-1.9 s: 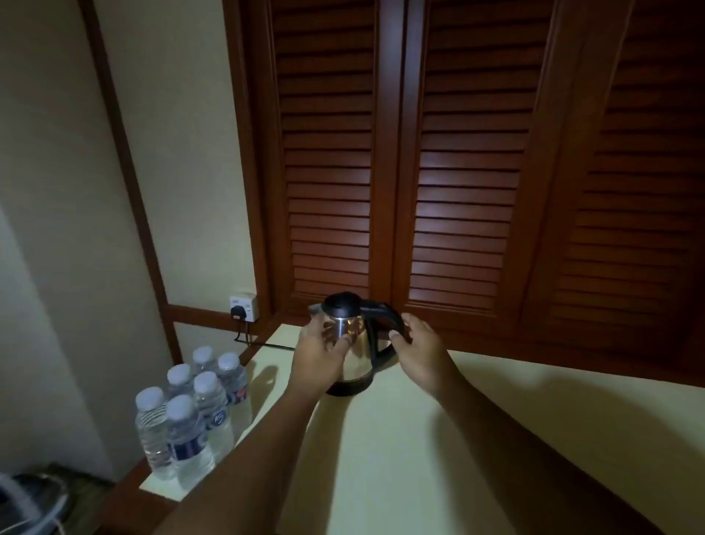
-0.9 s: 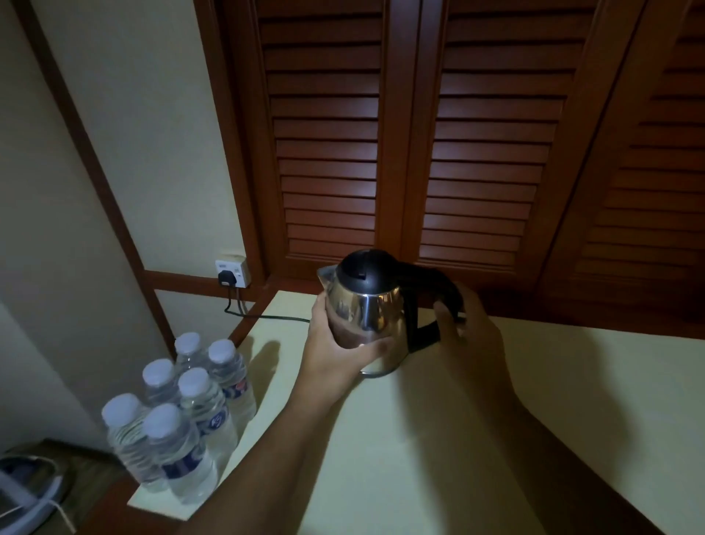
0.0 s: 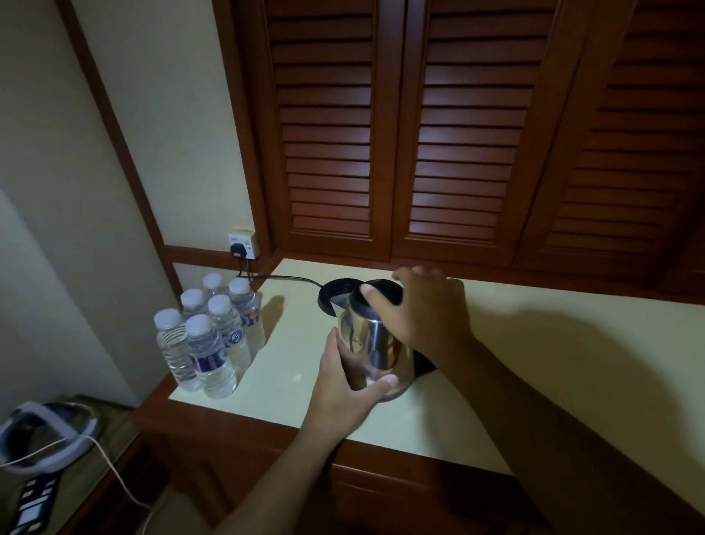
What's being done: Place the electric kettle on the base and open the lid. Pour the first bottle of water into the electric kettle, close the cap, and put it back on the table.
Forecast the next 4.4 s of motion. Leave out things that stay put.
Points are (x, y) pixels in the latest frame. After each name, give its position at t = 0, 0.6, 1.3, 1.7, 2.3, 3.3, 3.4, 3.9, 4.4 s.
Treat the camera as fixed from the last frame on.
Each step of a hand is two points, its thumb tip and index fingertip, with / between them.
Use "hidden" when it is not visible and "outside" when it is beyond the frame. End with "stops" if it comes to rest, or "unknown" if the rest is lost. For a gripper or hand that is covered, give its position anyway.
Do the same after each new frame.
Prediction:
water bottle with blue label: (210, 359) (210, 359) (210, 359) (206, 361) (237, 354) (351, 369) (352, 369) (344, 372) (342, 366)
white bottle cap: (197, 324) (197, 324) (197, 324) (195, 325) (230, 316) (348, 326) (350, 326) (426, 405) hidden
left hand: (401, 377)/(352, 321) (397, 380)/(353, 327) (258, 393)/(246, 357) (179, 377)/(172, 344) (249, 369)/(228, 333) (347, 394)/(343, 335) (349, 392)/(344, 334) (343, 395)/(339, 347) (349, 393)/(341, 341)
right hand: (366, 287)/(396, 281) (453, 275)/(433, 285) (312, 383)/(306, 355) (176, 330)/(185, 304) (193, 325)/(218, 320) (327, 331)/(328, 319) (337, 333)/(330, 318) (413, 397)/(415, 399) (416, 413)/(427, 397)

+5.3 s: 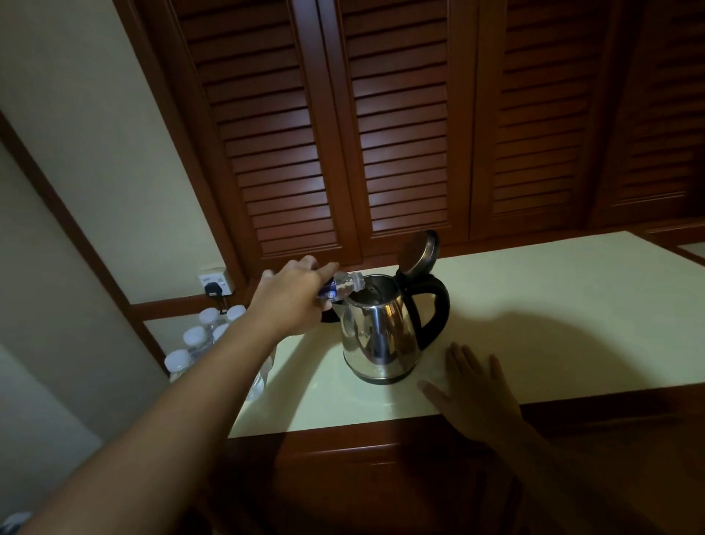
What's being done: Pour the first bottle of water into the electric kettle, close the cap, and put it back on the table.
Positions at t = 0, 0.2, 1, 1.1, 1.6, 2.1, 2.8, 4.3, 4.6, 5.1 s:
water bottle with blue label: (319, 290) (321, 286) (330, 267) (331, 266) (337, 262) (366, 368) (394, 399) (644, 217) (638, 206) (634, 209)
white bottle cap: hidden hidden hidden hidden (437, 374) (412, 357) (436, 360) (659, 182) (649, 179) (645, 182)
left hand: (325, 297)/(335, 254) (320, 290)/(344, 249) (314, 289)/(345, 258) (316, 285)/(347, 256) (325, 284)/(355, 253) (377, 378)/(373, 341) (396, 376)/(406, 383) (638, 232)/(635, 220) (635, 221)/(628, 210) (624, 227)/(622, 217)
right hand: (424, 382)/(449, 345) (424, 381)/(449, 345) (430, 379)/(444, 346) (431, 378)/(441, 348) (436, 378)/(435, 359) (410, 366)/(408, 346) (446, 369)/(431, 347) (662, 191)/(647, 199) (658, 233)/(647, 233) (652, 244)/(651, 235)

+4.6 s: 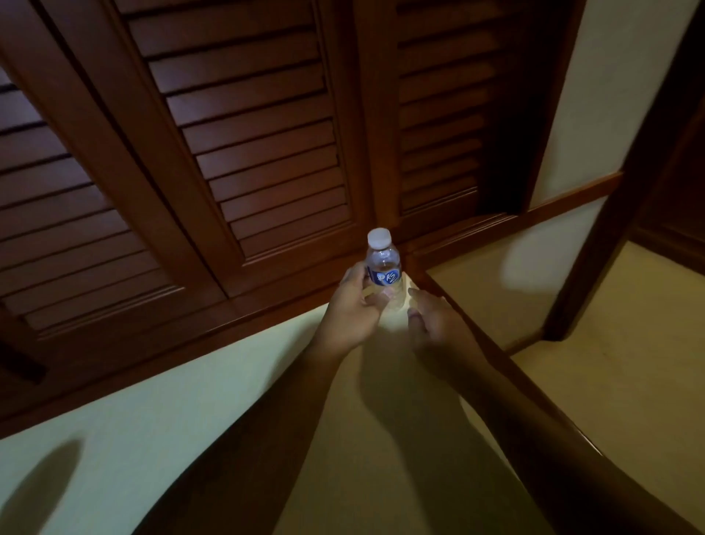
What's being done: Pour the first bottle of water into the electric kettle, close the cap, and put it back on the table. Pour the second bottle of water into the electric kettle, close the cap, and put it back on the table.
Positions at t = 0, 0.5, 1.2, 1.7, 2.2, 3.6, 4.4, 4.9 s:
water bottle with blue label: (384, 271) (396, 255) stops
white bottle cap: (379, 237) (394, 222) stops
left hand: (389, 290)/(383, 265) (392, 279)/(392, 259) (203, 479)/(204, 436) outside unknown
right hand: (413, 313)/(407, 303) (416, 317)/(420, 294) (239, 486)/(235, 427) outside unknown

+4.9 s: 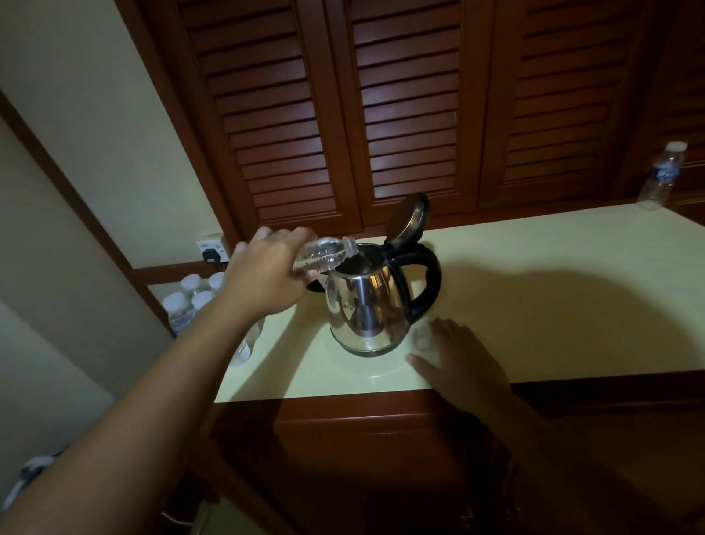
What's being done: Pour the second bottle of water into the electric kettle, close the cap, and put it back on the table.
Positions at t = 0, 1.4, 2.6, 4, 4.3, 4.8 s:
clear ribbed water bottle without label: (303, 260) (320, 225) (367, 371) (655, 201) (668, 176) (659, 166)
white bottle cap: (423, 343) (423, 344) (413, 345) (687, 162) (670, 149) (663, 144)
left hand: (315, 269)/(314, 234) (300, 254)/(338, 217) (361, 367)/(370, 351) (651, 225)/(627, 209) (664, 194)/(645, 187) (655, 186)/(634, 180)
right hand: (410, 354)/(430, 332) (419, 350)/(420, 335) (418, 357)/(405, 327) (675, 173)/(650, 184) (684, 205)/(671, 200) (680, 217)/(668, 215)

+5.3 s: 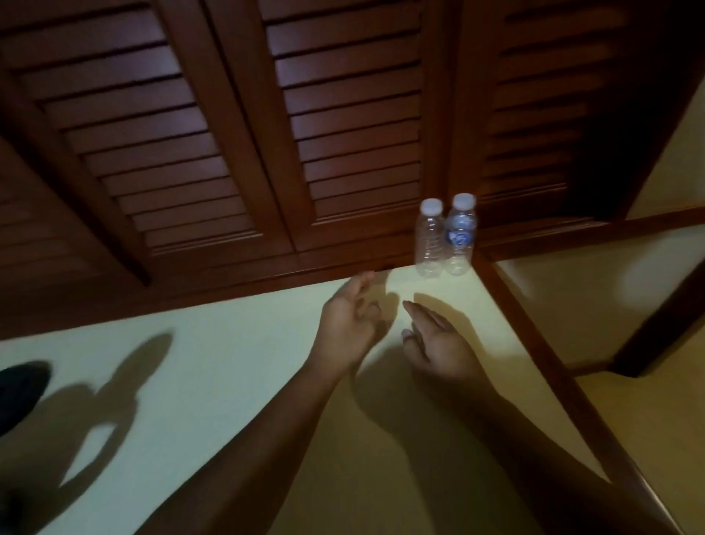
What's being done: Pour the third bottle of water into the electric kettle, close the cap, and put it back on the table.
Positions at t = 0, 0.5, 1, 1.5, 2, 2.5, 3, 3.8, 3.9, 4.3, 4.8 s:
left hand: (369, 303)/(375, 272) outside/(21, 530) outside outside outside outside outside outside outside outside outside
right hand: (405, 327)/(408, 296) outside/(52, 505) outside outside outside outside outside outside outside outside outside

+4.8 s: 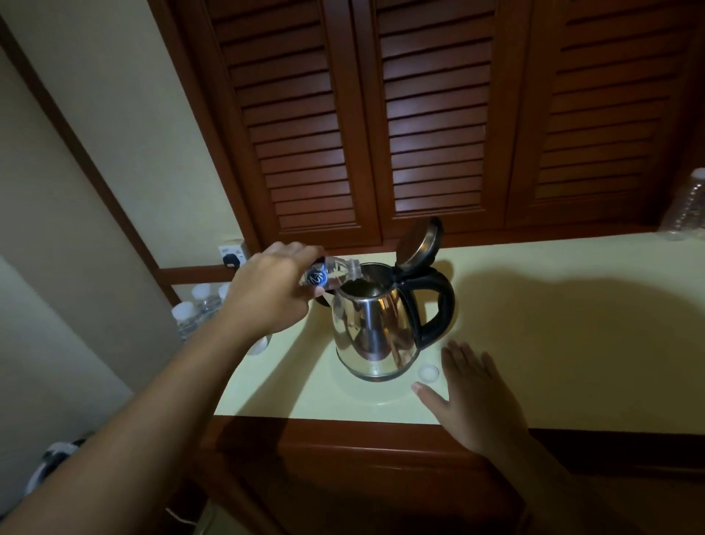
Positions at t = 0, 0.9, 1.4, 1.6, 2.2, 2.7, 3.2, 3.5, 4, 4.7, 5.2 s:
water bottle with blue and red label: (311, 275) (318, 253) (326, 246) (326, 244) (355, 364) (368, 413) (388, 429) (444, 415) (611, 305) outside outside
white bottle cap: (428, 374) (428, 374) (429, 372) (430, 372) (418, 366) (414, 386) (442, 389) (535, 339) (671, 267) outside outside
left hand: (322, 283)/(324, 248) (300, 280)/(340, 244) (311, 278)/(346, 245) (312, 278)/(349, 245) (364, 371)/(359, 342) (372, 404)/(379, 387) (398, 401)/(413, 415) (457, 379)/(476, 423) (641, 323)/(617, 284) outside outside
right hand: (417, 385)/(445, 346) (422, 378)/(440, 344) (427, 382)/(431, 362) (429, 381)/(432, 370) (414, 383)/(414, 362) (418, 398)/(404, 365) (446, 397)/(432, 369) (486, 338)/(514, 378) (643, 253)/(650, 282) outside outside

